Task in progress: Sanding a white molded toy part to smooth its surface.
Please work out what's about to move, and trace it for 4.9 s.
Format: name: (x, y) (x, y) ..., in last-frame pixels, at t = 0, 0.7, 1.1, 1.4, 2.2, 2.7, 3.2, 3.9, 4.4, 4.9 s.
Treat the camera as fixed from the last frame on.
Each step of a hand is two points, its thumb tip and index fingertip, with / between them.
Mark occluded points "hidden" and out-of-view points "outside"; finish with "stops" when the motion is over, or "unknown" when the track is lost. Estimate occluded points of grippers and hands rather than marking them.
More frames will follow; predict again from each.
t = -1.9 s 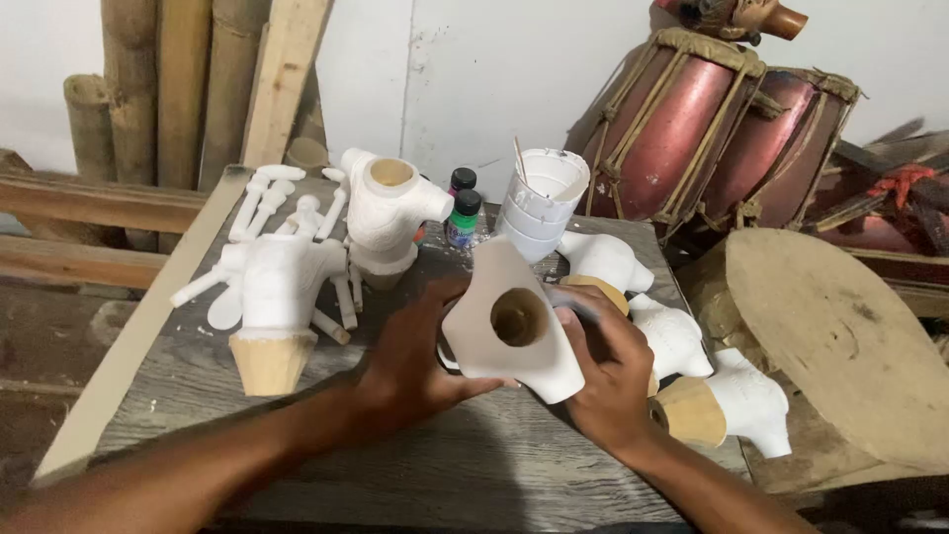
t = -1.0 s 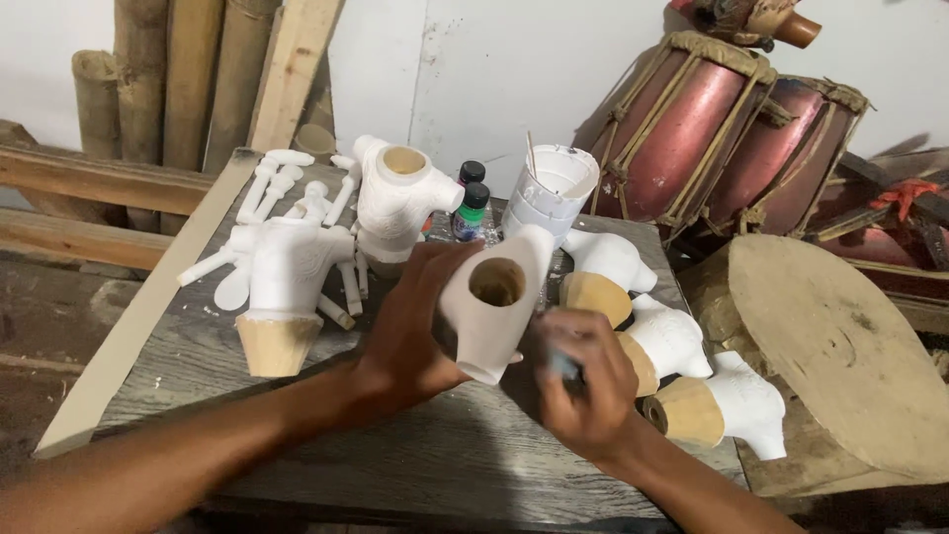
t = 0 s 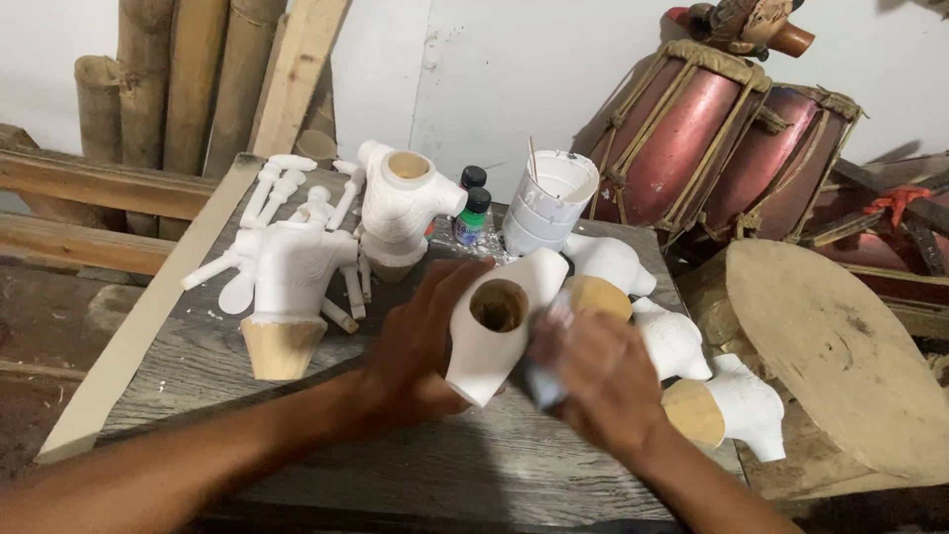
white puppet torso: (498, 322) (499, 322) (503, 316) (500, 313) (503, 313) (502, 312) (504, 327) (497, 338) (496, 344) (493, 355)
gray-blue sandpaper piece: (546, 371) (508, 400) (519, 390) (564, 301) (549, 347) (559, 314) (530, 353) (522, 352) (559, 324) (616, 281)
left hand: (495, 387)/(486, 264) (487, 398)/(485, 267) (493, 378)/(489, 263) (496, 374)/(487, 261) (496, 385)/(496, 254) (493, 378)/(487, 258) (476, 350)/(487, 271) (483, 358)/(486, 283) (491, 373)/(484, 280) (491, 372)/(483, 291)
right hand: (565, 342)/(532, 318) (483, 417)/(488, 422) (523, 415)/(508, 401) (590, 315)/(555, 294) (578, 382)/(536, 344) (569, 312)/(556, 299) (534, 379)/(506, 374) (497, 390)/(515, 367) (570, 328)/(565, 299) (624, 290)/(605, 266)

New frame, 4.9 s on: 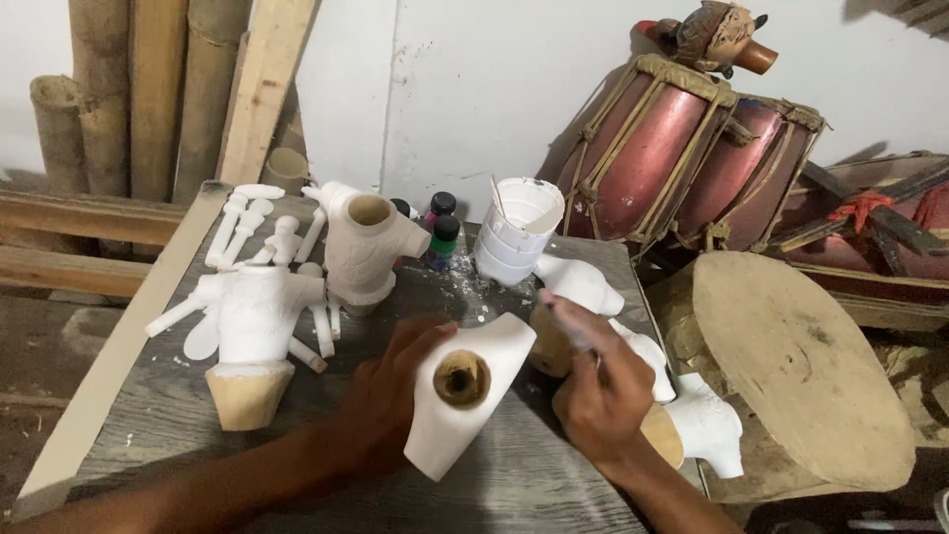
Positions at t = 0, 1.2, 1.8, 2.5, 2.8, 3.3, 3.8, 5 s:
white puppet torso: (461, 393) (450, 336) (446, 337) (458, 340) (460, 328) (444, 349) (460, 341) (451, 375)
gray-blue sandpaper piece: (571, 329) (543, 333) (519, 343) (535, 370) (545, 368) (515, 409) (527, 390) (516, 357)
left hand: (459, 410)/(450, 329) (470, 381)/(433, 294) (465, 380)/(432, 295) (466, 391)/(421, 303) (445, 368)/(431, 319) (462, 391)/(432, 300) (464, 399)/(437, 299) (461, 416)/(449, 315)
right hand: (579, 338)/(560, 315) (553, 338)/(563, 334) (509, 352)/(506, 347) (503, 358)/(498, 344) (503, 358)/(505, 346) (492, 398)/(487, 385) (513, 389)/(520, 381) (519, 368)/(503, 348)

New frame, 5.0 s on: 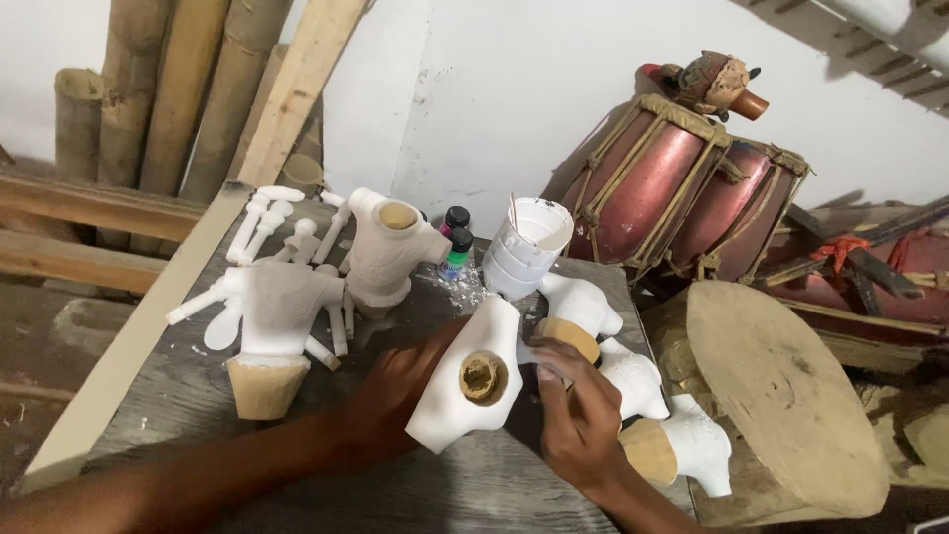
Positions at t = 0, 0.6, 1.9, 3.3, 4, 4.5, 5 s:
white puppet torso: (469, 377) (470, 379) (466, 388) (464, 374) (465, 371) (470, 410) (478, 401)
gray-blue sandpaper piece: (538, 360) (539, 365) (536, 364) (514, 360) (470, 407) (520, 365) (472, 423)
left hand: (475, 416)/(471, 319) (470, 417)/(468, 327) (454, 395)/(460, 336) (460, 405)/(464, 329) (461, 395)/(471, 331) (483, 414)/(480, 344) (467, 410)/(475, 347)
right hand: (541, 371)/(526, 351) (546, 378)/(534, 359) (551, 386)/(529, 358) (525, 396)/(506, 358) (454, 464)/(442, 455) (529, 425)/(493, 395) (461, 472)/(444, 458)

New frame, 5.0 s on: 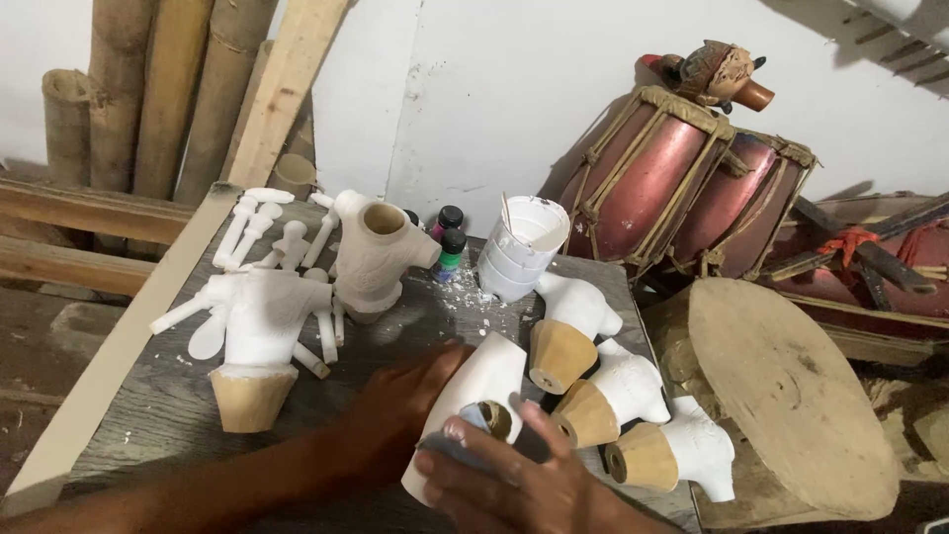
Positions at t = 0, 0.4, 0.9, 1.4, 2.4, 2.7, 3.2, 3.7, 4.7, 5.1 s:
white puppet torso: (470, 408) (461, 418) (472, 419) (477, 407) (447, 341) (452, 348) (452, 344) (466, 399) (439, 345) (456, 381)
gray-blue sandpaper piece: (460, 436) (499, 387) (475, 423) (452, 439) (494, 367) (481, 390) (481, 416) (500, 353) (510, 347) (548, 353)
left hand: (459, 417)/(466, 353) (466, 421)/(474, 351) (468, 431)/(484, 360) (464, 414)/(475, 352) (473, 396)/(435, 303) (451, 375)/(432, 322) (444, 365)/(431, 321) (452, 386)/(434, 375) (463, 404)/(433, 287) (466, 437)/(457, 317)
right hand: (449, 488)/(430, 475) (507, 447)/(469, 426) (485, 467)/(451, 469) (451, 492)/(430, 490) (504, 404)/(483, 366) (497, 432)/(468, 409) (497, 444)/(490, 429) (518, 404)/(506, 356) (522, 375)/(502, 338) (563, 386)/(548, 356)

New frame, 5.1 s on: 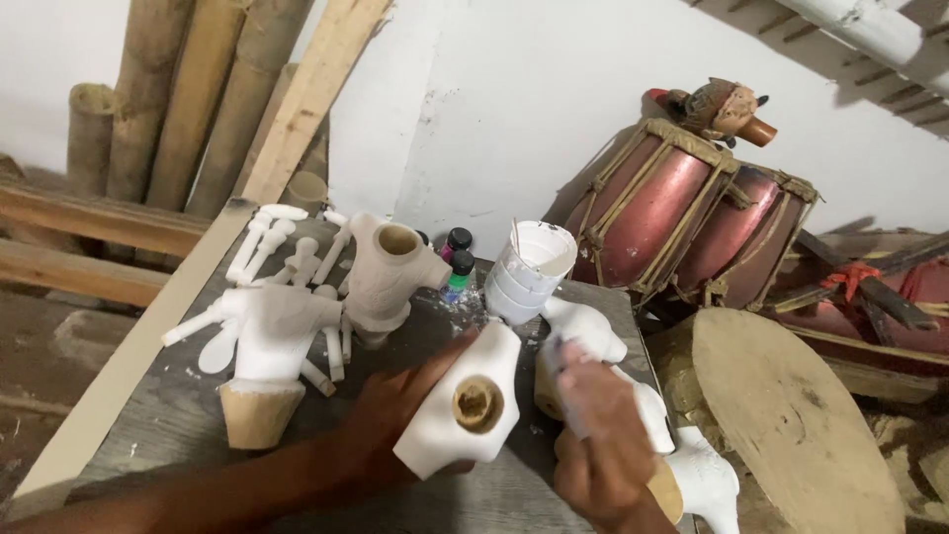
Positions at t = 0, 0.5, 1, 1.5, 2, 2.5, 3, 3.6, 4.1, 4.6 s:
white puppet torso: (464, 402) (468, 438) (466, 444) (472, 438) (474, 411) (471, 371) (465, 348) (471, 360) stops
gray-blue sandpaper piece: (560, 378) (532, 391) (506, 409) (523, 398) (543, 342) (540, 370) (530, 371) (539, 367) (539, 367) (529, 377)
left hand: (472, 459)/(468, 337) (473, 430)/(480, 374) (473, 445)/(484, 377) (474, 437)/(480, 374) (480, 439)/(471, 360) (472, 428)/(469, 323) (478, 406)/(456, 340) (466, 410)/(458, 356) (482, 417)/(461, 362) (481, 418)/(460, 377)
right hand: (575, 412)/(561, 382) (536, 453)/(525, 412) (535, 458)/(504, 425) (526, 455)/(504, 405) (565, 376)/(546, 339) (556, 379)/(531, 358) (547, 385)/(522, 363) (537, 374)/(518, 359) (529, 374)/(518, 364) (522, 388)/(517, 371)

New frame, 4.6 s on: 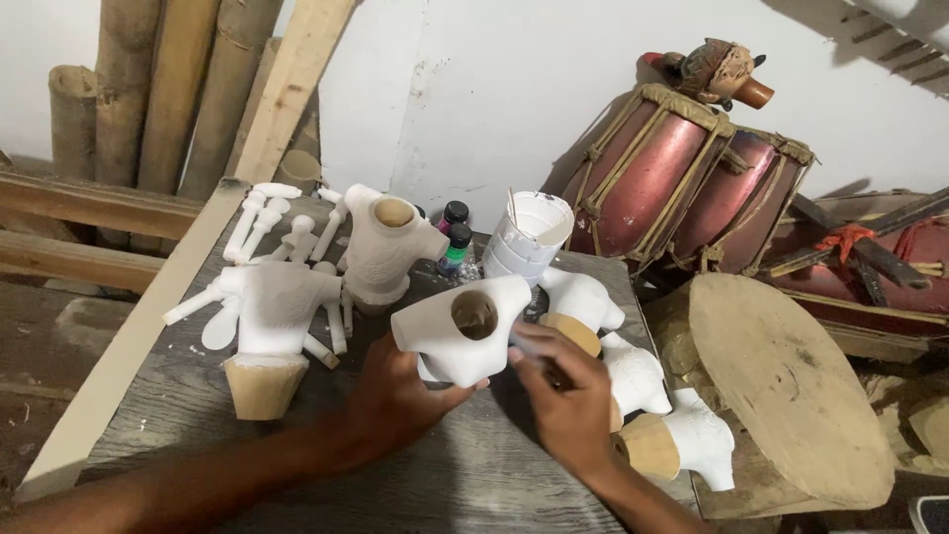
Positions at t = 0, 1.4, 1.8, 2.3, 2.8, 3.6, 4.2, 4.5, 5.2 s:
gray-blue sandpaper piece: (525, 344) (536, 346) (537, 350) (542, 338) (548, 337) (552, 342) (530, 368) (533, 377) (524, 392)
left hand: (480, 387)/(457, 348) (474, 392)/(456, 342) (481, 394)/(460, 333) (483, 392)/(455, 337) (470, 384)/(460, 349) (465, 388)/(456, 361) (471, 385)/(461, 348) (474, 390)/(455, 368) (477, 386)/(454, 357)
right hand: (518, 355)/(513, 339) (528, 347)/(537, 345) (527, 347)/(539, 352) (535, 338)/(542, 338) (535, 338)/(547, 337) (535, 344)/(546, 341) (512, 355)/(506, 355) (511, 363)/(511, 362) (506, 379)/(512, 381)

